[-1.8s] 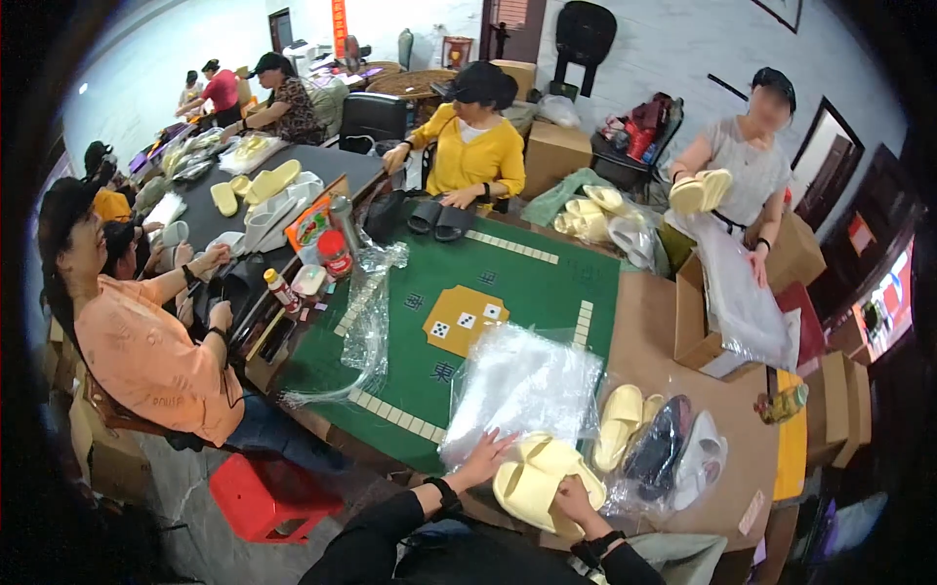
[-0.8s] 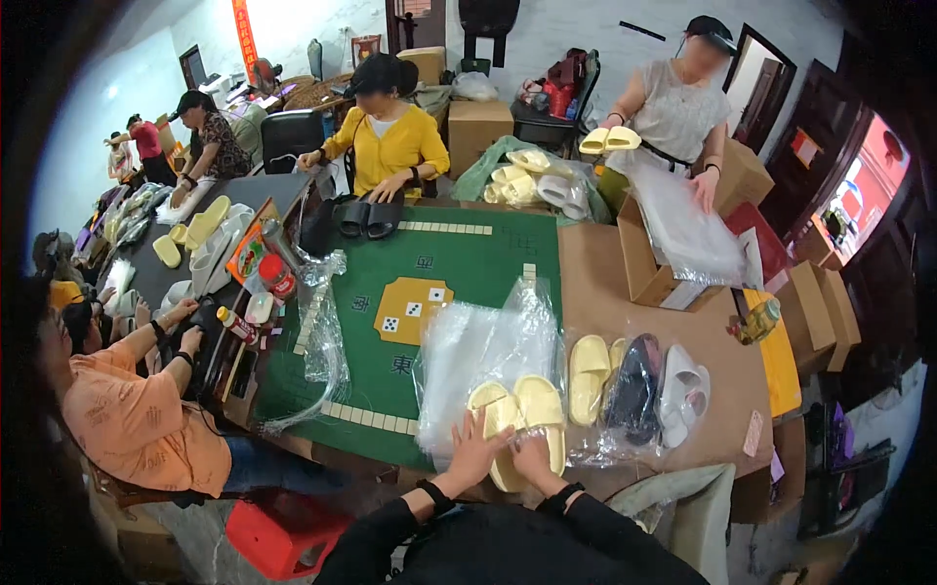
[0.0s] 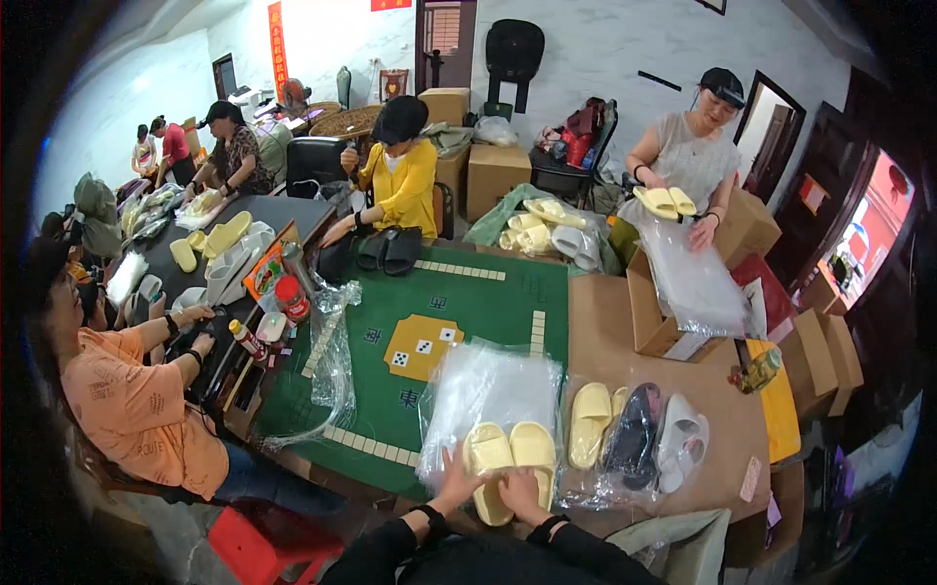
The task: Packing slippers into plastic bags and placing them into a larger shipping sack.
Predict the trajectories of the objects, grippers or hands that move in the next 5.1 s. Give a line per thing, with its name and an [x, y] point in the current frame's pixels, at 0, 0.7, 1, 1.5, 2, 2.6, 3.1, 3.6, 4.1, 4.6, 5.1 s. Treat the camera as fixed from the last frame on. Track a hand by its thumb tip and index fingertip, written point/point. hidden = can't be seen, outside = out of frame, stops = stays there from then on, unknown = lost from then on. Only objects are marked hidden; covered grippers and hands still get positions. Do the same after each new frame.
pair of pale yellow slippers: [511, 468] [514, 471] [511, 473] [515, 471] [517, 466] [515, 470] [519, 460] [520, 461] [497, 438] [514, 422] [499, 429]
clear plastic bag: [493, 414] [491, 418] [492, 419] [499, 421] [495, 427] [494, 418] [495, 417] [499, 425] [497, 421] [499, 419] [500, 438]
left hand: [488, 478]/[462, 443] [474, 476]/[474, 457] [463, 461]/[469, 461] [470, 463]/[475, 462] [475, 481]/[476, 481] [477, 490]/[472, 488] [479, 479]/[482, 486] [481, 484]/[476, 490] [477, 477]/[484, 478] [489, 443]/[505, 436] [474, 458]/[485, 456]
right hand: [501, 482]/[506, 476] [508, 488]/[515, 482] [506, 493]/[512, 486] [509, 495]/[515, 483] [511, 481]/[519, 471] [510, 481]/[515, 471] [508, 480]/[520, 468] [511, 483]/[523, 475] [516, 473]/[524, 446] [558, 444]/[557, 439] [553, 428]/[547, 436]

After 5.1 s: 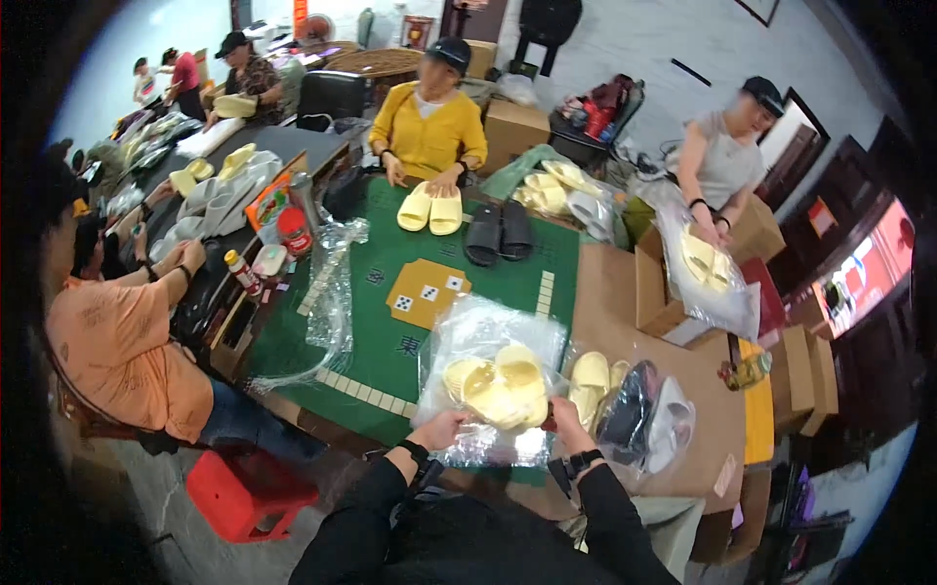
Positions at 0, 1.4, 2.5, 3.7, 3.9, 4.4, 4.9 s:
pair of pale yellow slippers: [498, 389] [484, 400] [555, 390] [521, 397] [519, 396] [563, 399] [550, 407]
clear plastic bag: [495, 398] [480, 396] [536, 404] [512, 403] [511, 401] [561, 408] [539, 417]
left hand: [470, 417]/[480, 415] [452, 445]/[452, 444] [458, 439]/[460, 420] [474, 432]/[483, 435] [477, 426]/[487, 429] [486, 453]/[483, 443] [472, 463]/[479, 446]
right hand: [552, 394]/[544, 402] [508, 415]/[496, 412] [596, 369]/[592, 377] [477, 443]/[491, 427] [493, 435]/[496, 422] [603, 402]/[603, 394] [583, 416]/[585, 414]

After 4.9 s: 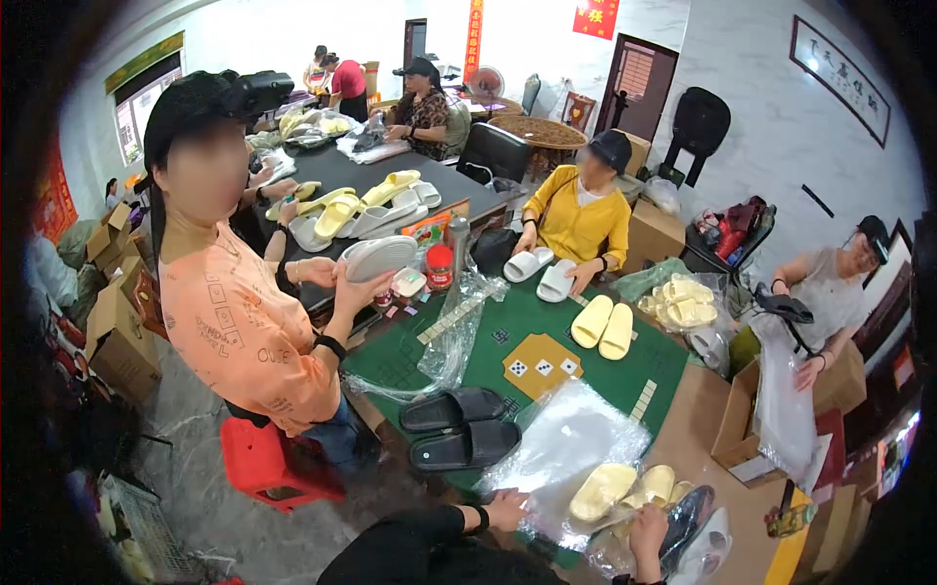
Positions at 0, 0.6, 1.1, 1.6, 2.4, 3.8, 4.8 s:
pair of pale yellow slippers: [615, 497] [604, 500] [601, 500] [653, 491] [708, 500] [710, 484] [710, 484]
clear plastic bag: [600, 505] [588, 505] [584, 507] [657, 500] [700, 515] [702, 500] [702, 500]
left hand: [516, 526]/[529, 514] [513, 527]/[528, 517] [510, 526]/[524, 518] [515, 523]/[536, 512] [512, 523]/[531, 515] [447, 427]/[447, 409] [472, 429]/[469, 419]
right hand: [637, 516]/[640, 514] [624, 521]/[629, 521] [600, 531]/[607, 530] [708, 501]/[703, 497] [700, 543]/[700, 536] [524, 526]/[537, 506] [526, 528]/[534, 518]

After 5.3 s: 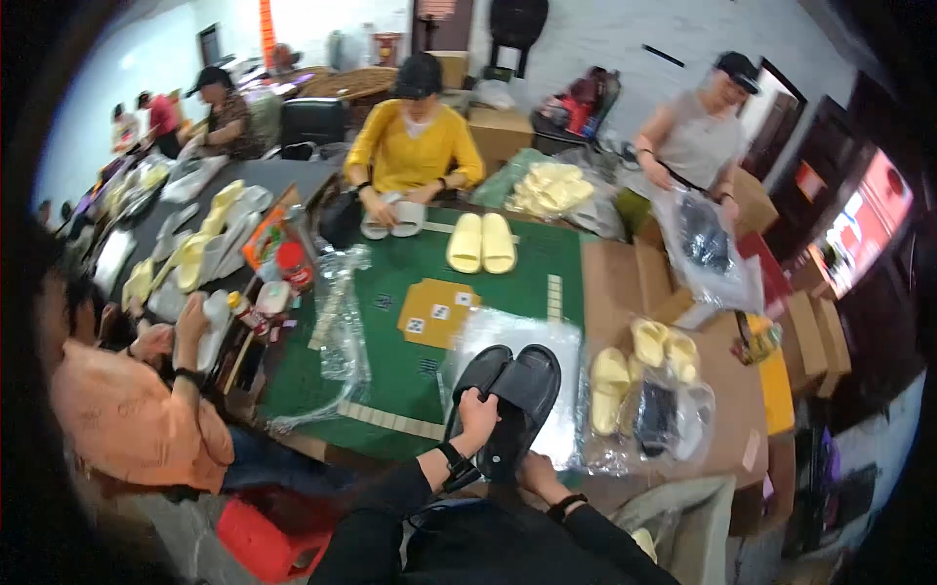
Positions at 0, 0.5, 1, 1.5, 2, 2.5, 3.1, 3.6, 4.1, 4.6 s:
pair of black slippers: [504, 407] [540, 410] [541, 413] [569, 458] [555, 479] [550, 475] [573, 449] [579, 420] [573, 425] [566, 432]
clear plastic bag: [515, 373] [515, 373] [515, 373] [515, 373] [512, 384] [511, 379] [505, 392] [506, 395] [502, 402] [499, 407]
left hand: [491, 394]/[483, 401] [500, 443]/[499, 427] [484, 475]/[498, 455] [491, 470]/[499, 454] [484, 450]/[485, 450] [514, 428]/[519, 421] [530, 436]/[536, 428] [532, 440]/[525, 430] [324, 583]/outside outside
right hand: [520, 466]/[523, 460] [552, 439]/[554, 434] [532, 421]/[541, 409] [590, 472]/[585, 461] [586, 482]/[572, 477] [582, 471]/[575, 464] [601, 449]/[593, 439] [589, 428]/[589, 411] [523, 440]/[516, 422] [501, 429]/[493, 403]

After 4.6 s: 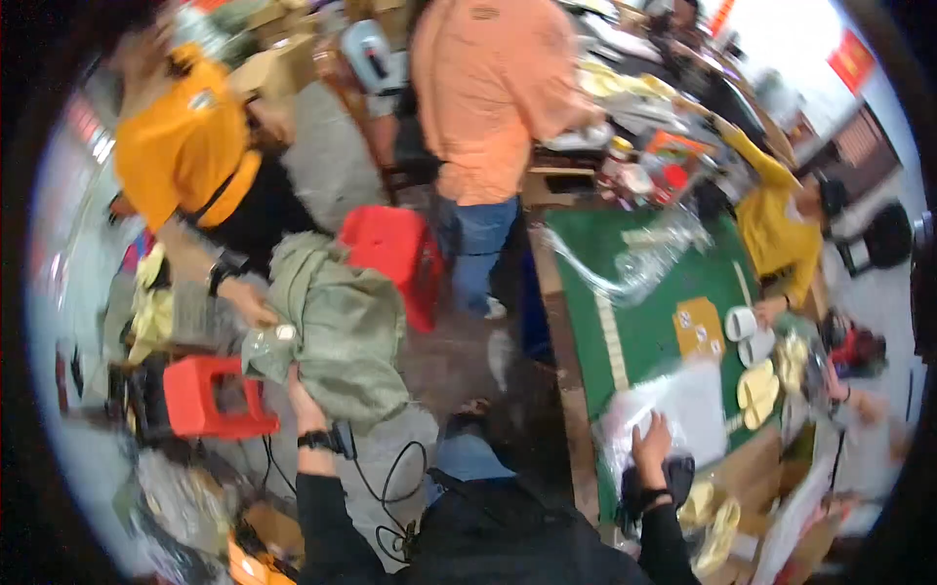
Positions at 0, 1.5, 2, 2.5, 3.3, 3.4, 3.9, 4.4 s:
pair of black slippers: [659, 486] [668, 501] [668, 501] [668, 501] [664, 477] [655, 488] [641, 507] [650, 491]
clear plastic bag: [666, 421] [697, 449] [697, 449] [697, 449] [697, 449] [697, 449] hidden hidden
bundled green woven sack: [334, 329] outside outside outside outside stops
left hand: [299, 359]/[312, 352] [597, 445]/[592, 444] [595, 443]/[590, 442] [596, 446]/[605, 439] [626, 430]/[642, 417] [634, 426]/[648, 413] [635, 420]/[638, 400] [632, 418]/[634, 404]
right hand: [638, 432]/[658, 414] outside outside outside [639, 470]/[640, 470] [641, 468]/[641, 468] [644, 473]/[640, 471] [653, 461]/[652, 458]

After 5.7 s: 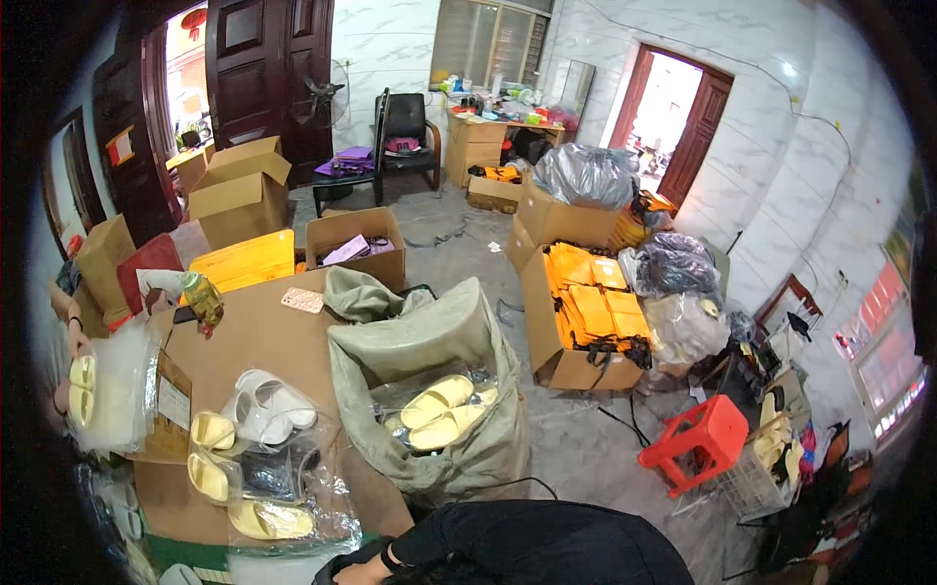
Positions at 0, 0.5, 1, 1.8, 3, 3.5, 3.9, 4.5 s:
pair of black slippers: [356, 567] [361, 557] outside [320, 549] [329, 564] outside stops
left hand: [371, 547]/[356, 545] [371, 493]/[352, 483] outside [362, 581]/[334, 576] [402, 573]/[367, 569] outside outside unknown
right hand: outside/[340, 582] outside/[347, 582] [378, 572]/[379, 566] [330, 505]/[335, 505] [324, 516]/[335, 514] [364, 582]/[347, 579] [361, 574]/[348, 568] [360, 576]/[349, 572]

